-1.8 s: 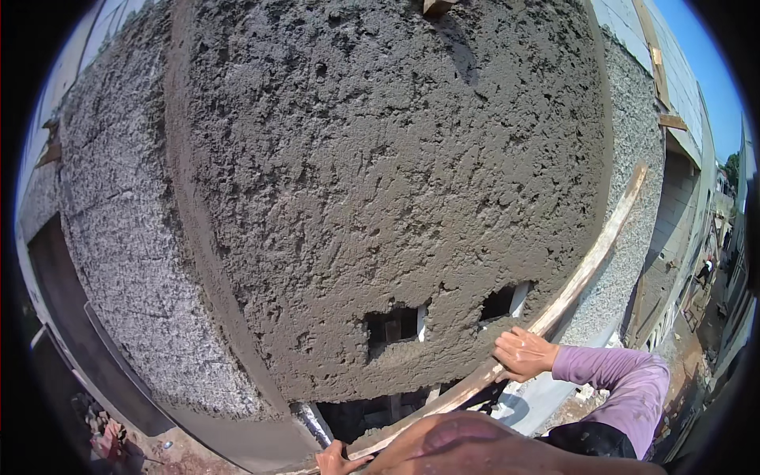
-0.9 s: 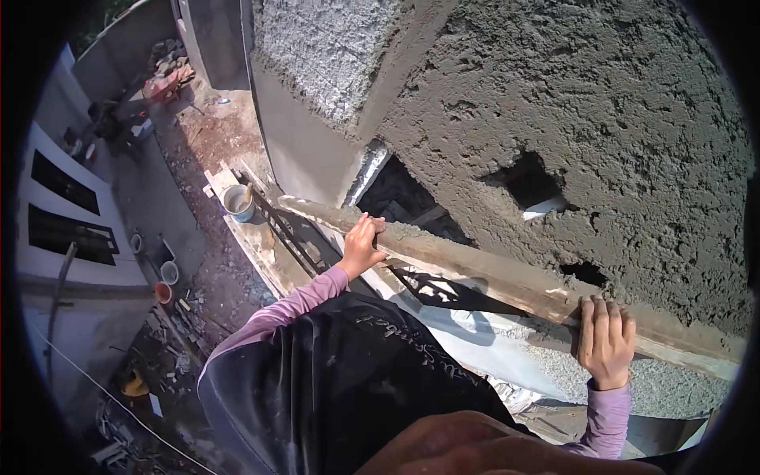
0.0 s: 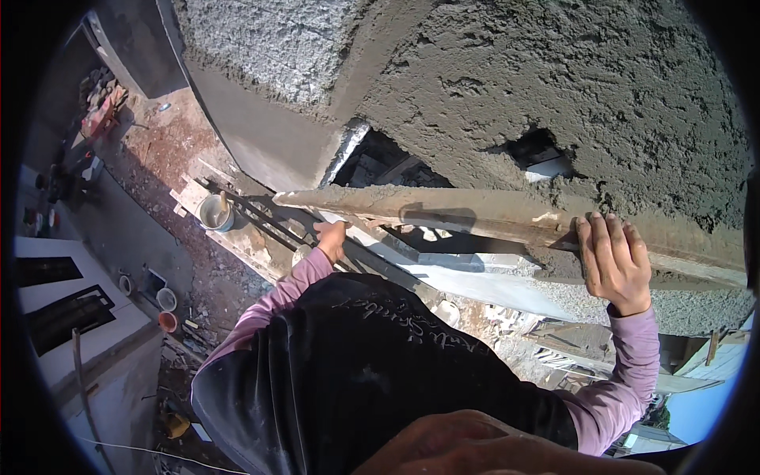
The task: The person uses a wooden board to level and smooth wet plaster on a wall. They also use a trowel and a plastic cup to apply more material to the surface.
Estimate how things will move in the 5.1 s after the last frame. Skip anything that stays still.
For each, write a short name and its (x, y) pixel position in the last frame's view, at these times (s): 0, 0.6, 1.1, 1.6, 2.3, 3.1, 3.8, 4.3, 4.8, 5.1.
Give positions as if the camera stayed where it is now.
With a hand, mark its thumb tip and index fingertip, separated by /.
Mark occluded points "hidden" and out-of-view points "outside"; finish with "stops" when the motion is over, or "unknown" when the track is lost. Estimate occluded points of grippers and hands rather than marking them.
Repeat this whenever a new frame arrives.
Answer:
long wooden board: (487, 216) (564, 133) (608, 29) outside outside (584, 108) outside (595, 71) (578, 181) (585, 217)
left hand: (359, 210)/(339, 208) (351, 152)/(368, 155) (353, 98)/(373, 103) (361, 66)/(380, 72) (341, 92)/(357, 98) (354, 126)/(367, 128) (371, 57)/(387, 58) (360, 120)/(356, 108) (324, 152)/(321, 137) (317, 131)/(307, 109)
right hand: (595, 239)/(590, 215) (571, 143)/(572, 132) (583, 30)/(579, 15) outside outside (538, 95)/(523, 74) unknown

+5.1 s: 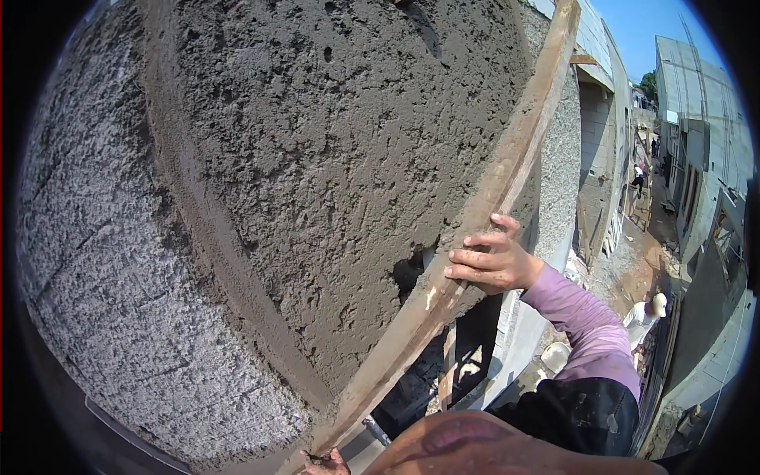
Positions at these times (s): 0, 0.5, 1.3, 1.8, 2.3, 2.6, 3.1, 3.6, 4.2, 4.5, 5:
long wooden board: (457, 255) (443, 245) (414, 14) (536, 30) (540, 45) (395, 52) (372, 34) (387, 25) (452, 264) (480, 385) (489, 411)
left hand: (331, 441)/(309, 439) (279, 414)/(255, 425) (237, 59)/(253, 18) outside outside (295, 37)/(319, 13) (272, 24)/outside (275, 50)/(272, 27) (363, 321)/(360, 298) (412, 434)/(408, 419) (418, 465)/(412, 451)
right hand: (462, 270)/(448, 271) (477, 215)/(474, 210) (492, 31)/(498, 8) outside (477, 11)/outside (437, 68)/(455, 46) (446, 54)/(451, 29) (442, 39)/(443, 14) (484, 254)/(478, 237) (505, 373)/(497, 360) (518, 399)/(506, 389)

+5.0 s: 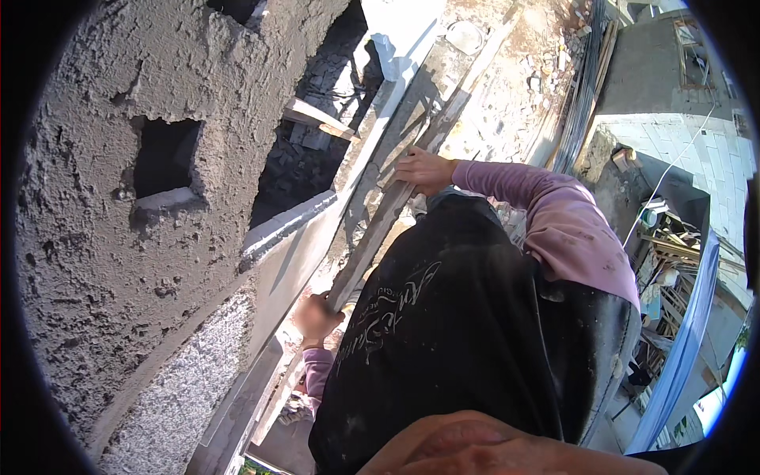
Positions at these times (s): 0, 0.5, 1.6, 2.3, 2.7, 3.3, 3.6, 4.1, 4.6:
long wooden board: (386, 214) (413, 99) (208, 69) (247, 195) (191, 123) (136, 110) (132, 101) (80, 142) (136, 45)
left hand: (341, 310)/(329, 293) (360, 252)/(331, 237) (270, 293)/(262, 281) (283, 268)/(277, 255) (280, 253)/(276, 251) (270, 239)/(264, 241) (271, 238)/(265, 241) (252, 228)/(245, 233) (265, 196)/(257, 195)
right hand: (419, 184)/(399, 176) (481, 51)/(489, 31) (153, 121)/(163, 39) (105, 179)/(86, 63) (153, 252)/(156, 162) (131, 257)/(116, 229) (148, 260)/(128, 248) unknown

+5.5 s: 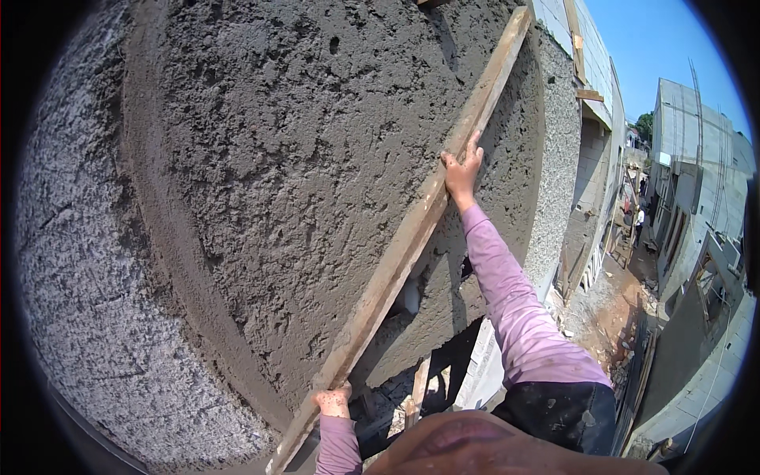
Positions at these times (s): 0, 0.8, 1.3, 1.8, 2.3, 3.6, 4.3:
long wooden board: (422, 220) (358, 260) (301, 252) (312, 219) (318, 208) (373, 367) (243, 348)
left hand: (348, 378)/(335, 380) (300, 434)/(294, 434) (286, 445)/(282, 447) (295, 415)/(291, 418) (300, 420)/(298, 423) outside/(312, 474) (264, 440)/(243, 401)
right hand: (441, 152)/(479, 128) (322, 303)/(358, 267) (254, 318)/(276, 271) (291, 185)/(329, 127) (285, 219)/(322, 159) (310, 395)/(322, 345) (332, 470)/(340, 427)

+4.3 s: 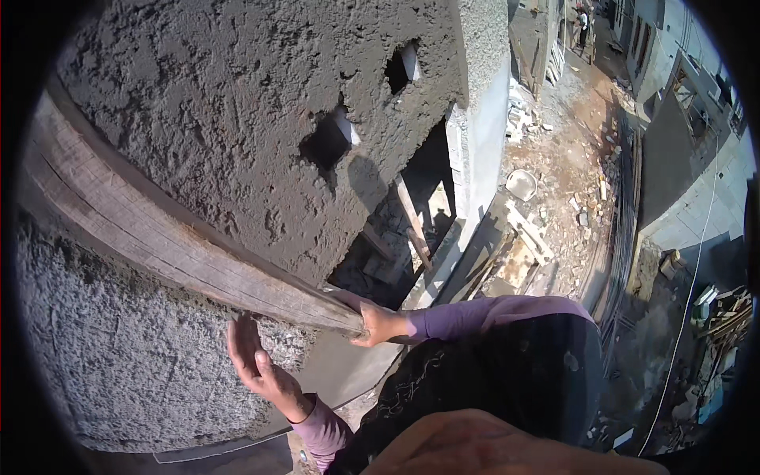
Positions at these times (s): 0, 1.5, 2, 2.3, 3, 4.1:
long wooden board: (220, 271) (335, 294) (335, 347) (334, 380) (351, 370) (352, 369)
left hand: (256, 349)/(230, 322) (354, 290)/(319, 284) (379, 323)/(340, 322) (372, 344)/(328, 357) (511, 409)/(520, 422) (513, 385)/(518, 389)
right hand: (350, 339)/(335, 293) (403, 318)/(385, 283) (323, 362)/(282, 304) (311, 379)/(282, 341) (358, 367)/(337, 360) (351, 370)/(341, 362)

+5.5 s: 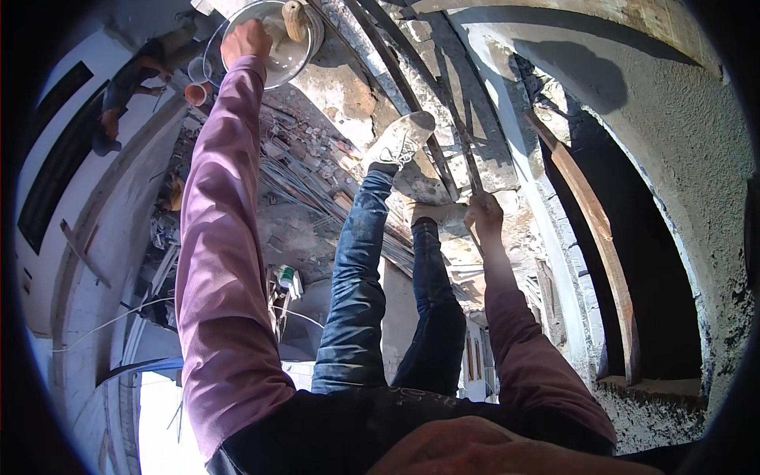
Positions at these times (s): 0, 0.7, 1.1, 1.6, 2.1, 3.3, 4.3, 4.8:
clear plastic cup: (271, 36) (398, 148) (526, 206) (569, 200) (575, 224) (613, 207) (589, 227) (610, 204)
left hand: (260, 29)/(256, 28) (379, 149)/(369, 141) (523, 207)/(513, 199) (576, 196)/(569, 182) (596, 158)/(591, 155) (612, 143)/(620, 135) (613, 145)/(611, 138) (625, 156)/(615, 159)
right hand: (471, 198)/(474, 190) (445, 180)/(462, 149) (530, 199)/(538, 187) (539, 184)/(561, 185) (570, 219)/(585, 231) (608, 204)/(620, 203) (603, 229)/(602, 222) (609, 211)/(608, 208)

